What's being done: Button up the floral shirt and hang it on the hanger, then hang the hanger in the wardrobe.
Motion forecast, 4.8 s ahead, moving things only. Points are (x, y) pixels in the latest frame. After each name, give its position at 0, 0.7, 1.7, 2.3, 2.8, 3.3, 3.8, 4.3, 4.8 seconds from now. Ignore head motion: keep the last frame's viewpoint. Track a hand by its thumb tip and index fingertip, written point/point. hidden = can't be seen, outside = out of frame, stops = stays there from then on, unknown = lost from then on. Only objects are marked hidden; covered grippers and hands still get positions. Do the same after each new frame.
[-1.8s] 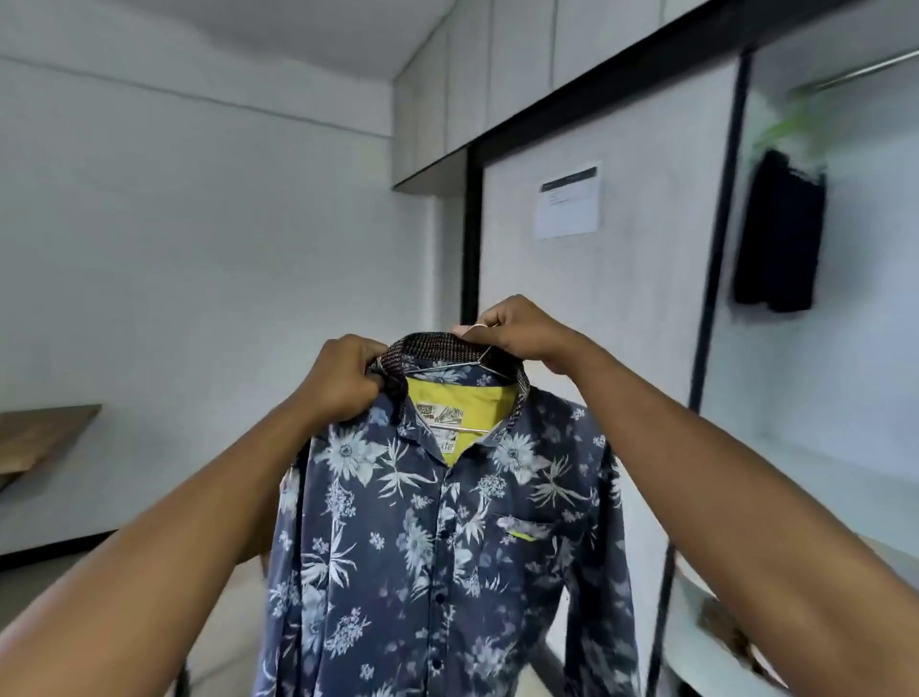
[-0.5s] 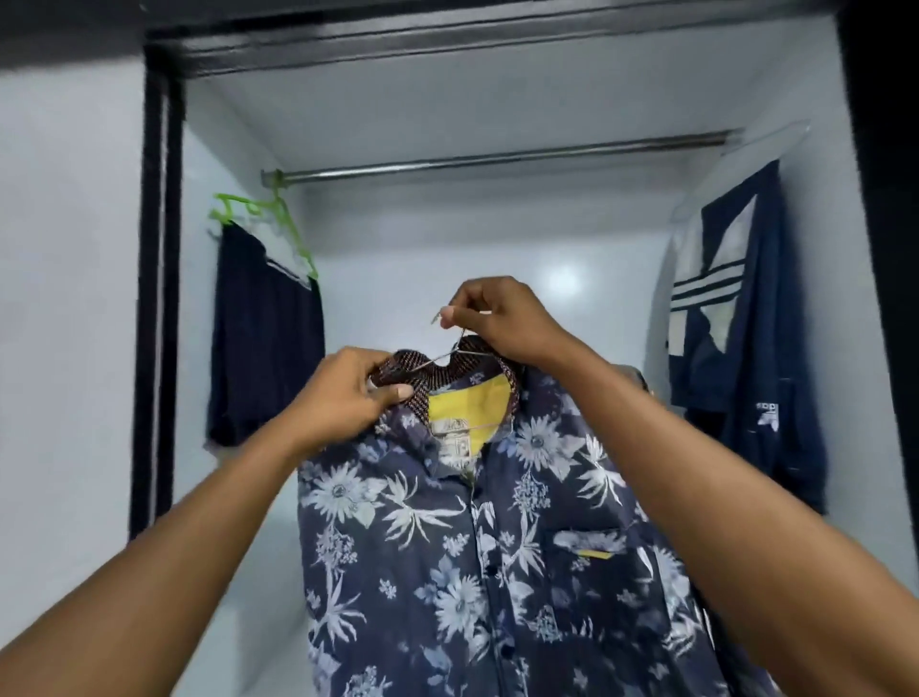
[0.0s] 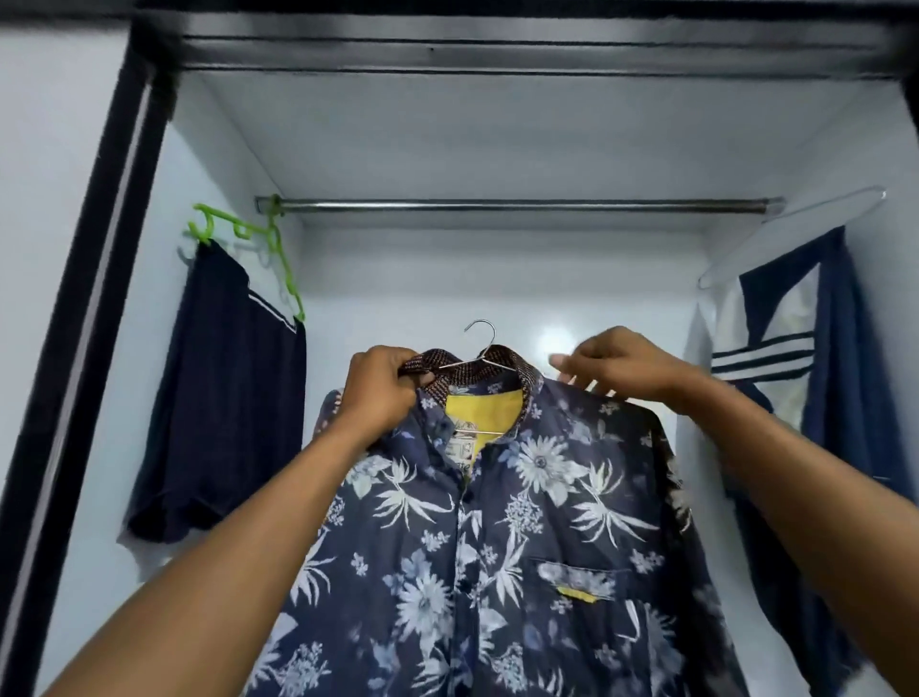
navy floral shirt: (481, 546) (487, 460) (573, 354) (577, 347) (554, 372) (563, 439) (574, 475) (628, 467) (631, 472)
thin wire hanger: (478, 359) (446, 326) (541, 206) (533, 207) hidden hidden hidden hidden hidden
left hand: (417, 378)/(426, 367) (411, 347)/(400, 340) (537, 261)/(542, 205) (547, 221)/(540, 199) unknown
right hand: (552, 355)/(571, 386) (537, 330)/(537, 356) (594, 214)/(596, 237) (568, 193)/(574, 196) (545, 197)/(550, 197) (541, 294)/(549, 288) (551, 406)/(589, 359) (570, 603)/(650, 536) outside

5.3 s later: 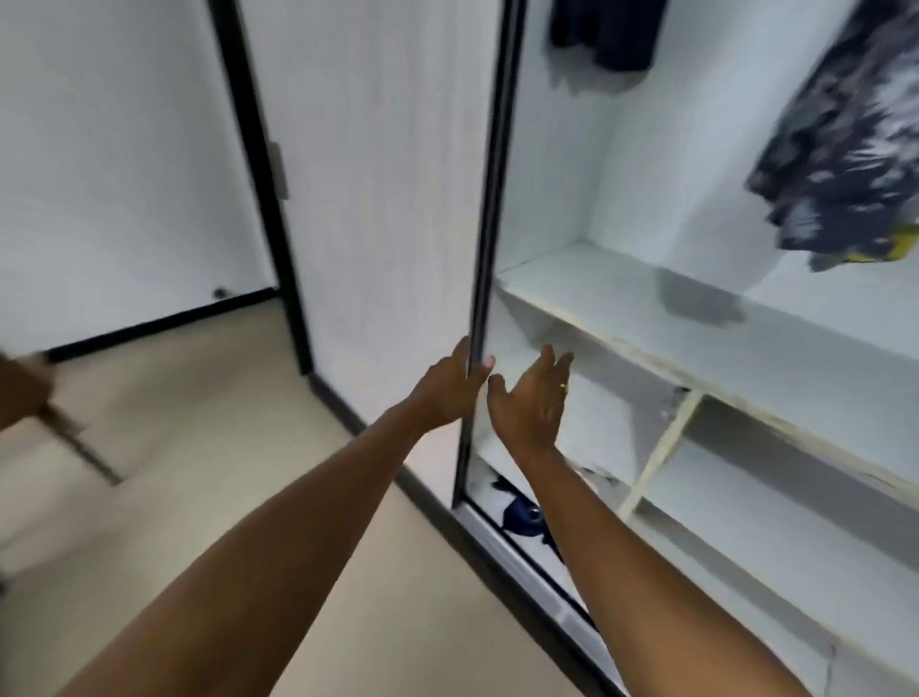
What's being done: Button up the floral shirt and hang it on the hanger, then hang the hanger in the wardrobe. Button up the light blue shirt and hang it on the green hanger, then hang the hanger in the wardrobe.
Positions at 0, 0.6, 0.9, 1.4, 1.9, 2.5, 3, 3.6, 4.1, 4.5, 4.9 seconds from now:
left hand: (491, 355)/(465, 337) outside outside outside outside outside unknown
right hand: (493, 372)/(549, 351) outside outside outside outside outside outside unknown

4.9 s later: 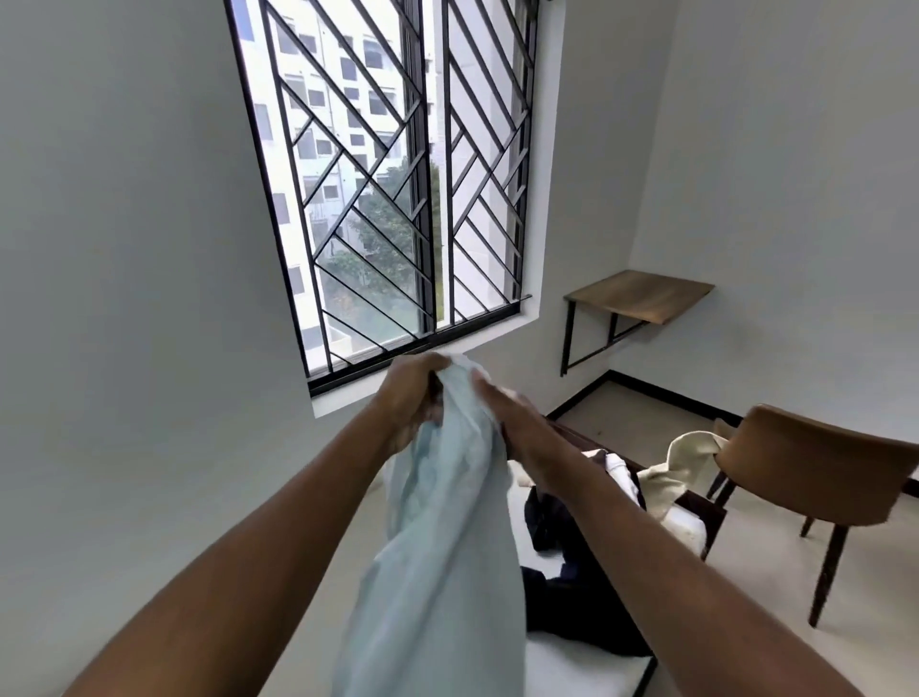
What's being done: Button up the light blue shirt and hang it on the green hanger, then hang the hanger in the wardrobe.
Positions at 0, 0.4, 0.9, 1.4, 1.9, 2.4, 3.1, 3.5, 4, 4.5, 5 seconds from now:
light blue shirt: (445, 546) (444, 523) (475, 531) (469, 512) (423, 544) (464, 512) (438, 492) (439, 450) (425, 535) (436, 559) (429, 504)
left hand: (445, 365)/(456, 382) (453, 415)/(456, 402) (425, 456)/(433, 465) (403, 398)/(405, 426) (399, 380)/(408, 402) (420, 422)/(431, 429) (358, 337)/(361, 335) (368, 402)/(353, 419) (424, 359)/(420, 355) (398, 325)/(423, 352) (366, 445)/(357, 462)
right hand: (463, 381)/(451, 392) (471, 378)/(452, 385) (501, 351)/(479, 349) (556, 343)/(556, 342) (436, 390)/(445, 396) (440, 323)/(444, 324) (501, 347)/(505, 347) (505, 342)/(525, 352) (436, 342)/(429, 335) (437, 348)/(437, 341) (476, 254)/(476, 252)

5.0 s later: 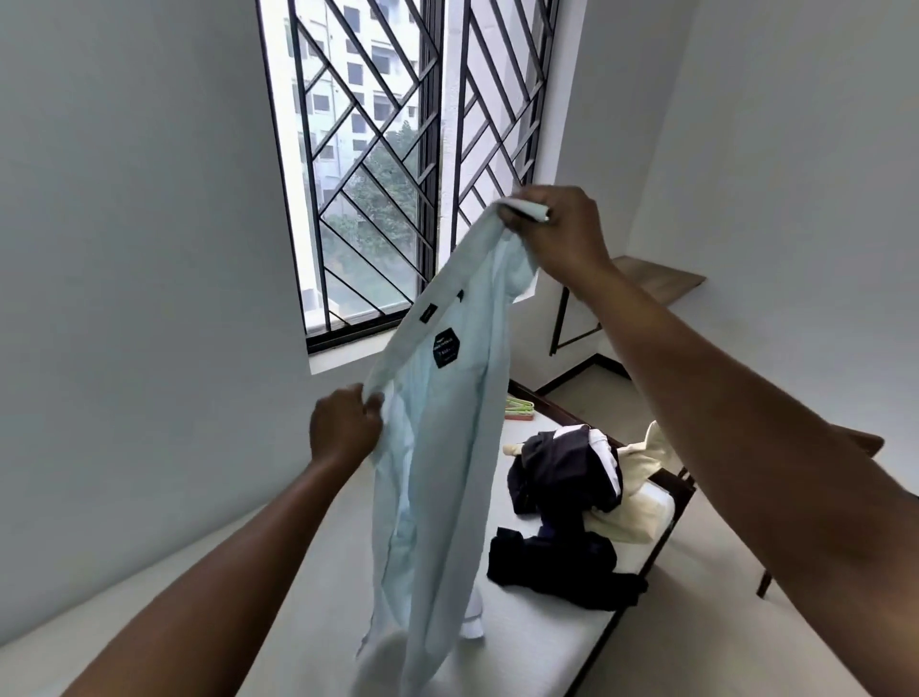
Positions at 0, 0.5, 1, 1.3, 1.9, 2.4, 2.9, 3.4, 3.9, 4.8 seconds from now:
light blue shirt: (438, 446) (447, 475) (443, 488) (448, 487) (425, 549) (418, 570) (393, 614) (407, 630) (403, 652) (413, 633)
left hand: (376, 393)/(366, 409) (428, 336)/(413, 339) (434, 353)/(440, 355) (453, 391)/(462, 394) (446, 473)/(450, 462) (394, 615)/(398, 622) outside (385, 658)/(387, 664) (416, 565)/(416, 575) (435, 589)/(450, 561)
right hand: (501, 213)/(500, 212) (491, 358)/(497, 369) (484, 353)/(495, 365) (485, 399)/(487, 409) (464, 491)/(492, 478) (418, 641)/(421, 633) outside (424, 640)/(427, 637) (437, 574)/(446, 582) (453, 590)/(462, 573)

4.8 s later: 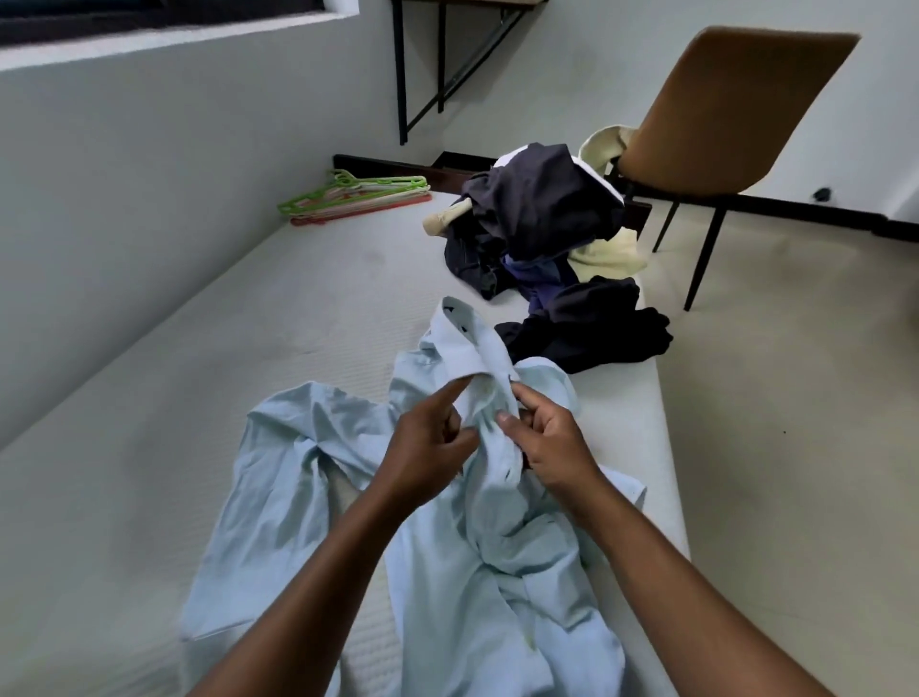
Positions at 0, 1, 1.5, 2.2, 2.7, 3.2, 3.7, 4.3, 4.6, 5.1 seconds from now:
light blue shirt: (474, 525) (465, 490) (453, 491) (458, 480) (449, 500) (447, 494) (450, 496) (454, 481) (451, 484) (456, 500)
left hand: (469, 430)/(476, 369) (439, 400)/(424, 371) (437, 422)/(431, 400) (431, 423)/(440, 401) (452, 445)/(470, 427) (427, 413)/(448, 396) (442, 414)/(458, 384) (457, 438)/(448, 428) (456, 415)/(453, 419) (460, 452)/(453, 466)
right hand: (498, 415)/(496, 384) (509, 412)/(500, 390) (494, 422)/(483, 401) (494, 410)/(499, 394) (473, 431)/(478, 424) (471, 444)/(465, 449) (471, 420)/(470, 424) (507, 429)/(501, 424) (505, 430)/(505, 414) (483, 462)/(468, 451)

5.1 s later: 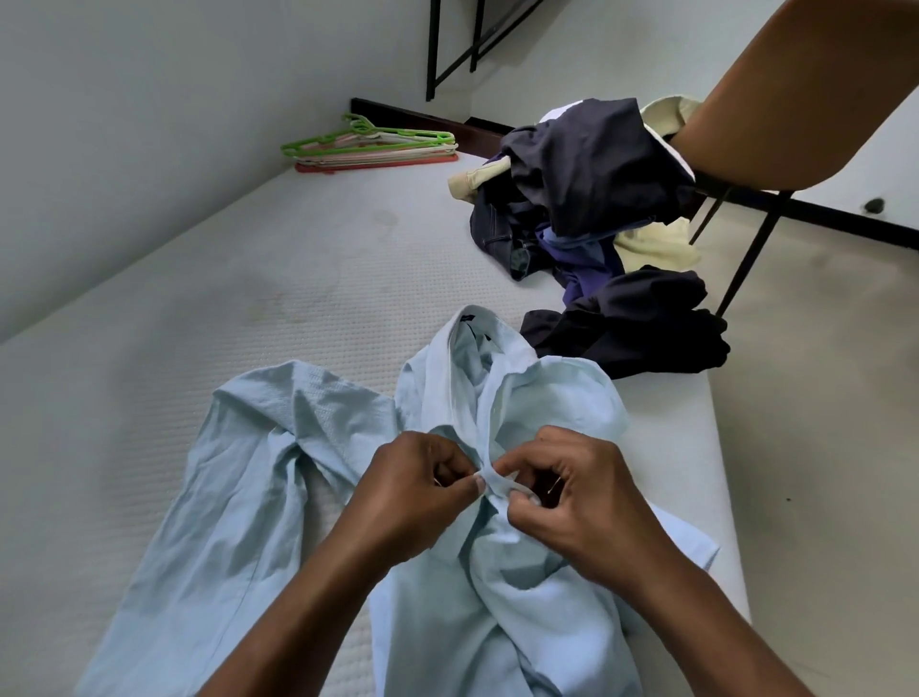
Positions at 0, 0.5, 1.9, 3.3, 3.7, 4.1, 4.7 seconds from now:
light blue shirt: (474, 546) (466, 544) (469, 532) (474, 540) (480, 549) (486, 575) (473, 592)
left hand: (480, 475)/(471, 493) (463, 475)/(444, 423) (481, 490)/(466, 357) (493, 467)/(473, 435) (494, 439)/(485, 435) (489, 439)/(484, 442) (485, 441)/(477, 442)
right hand: (513, 497)/(494, 480) (517, 577)/(468, 421) (522, 465)/(495, 366) (519, 444)/(530, 429) (526, 444)/(555, 404) (558, 447)/(592, 437) (498, 440)/(537, 435)

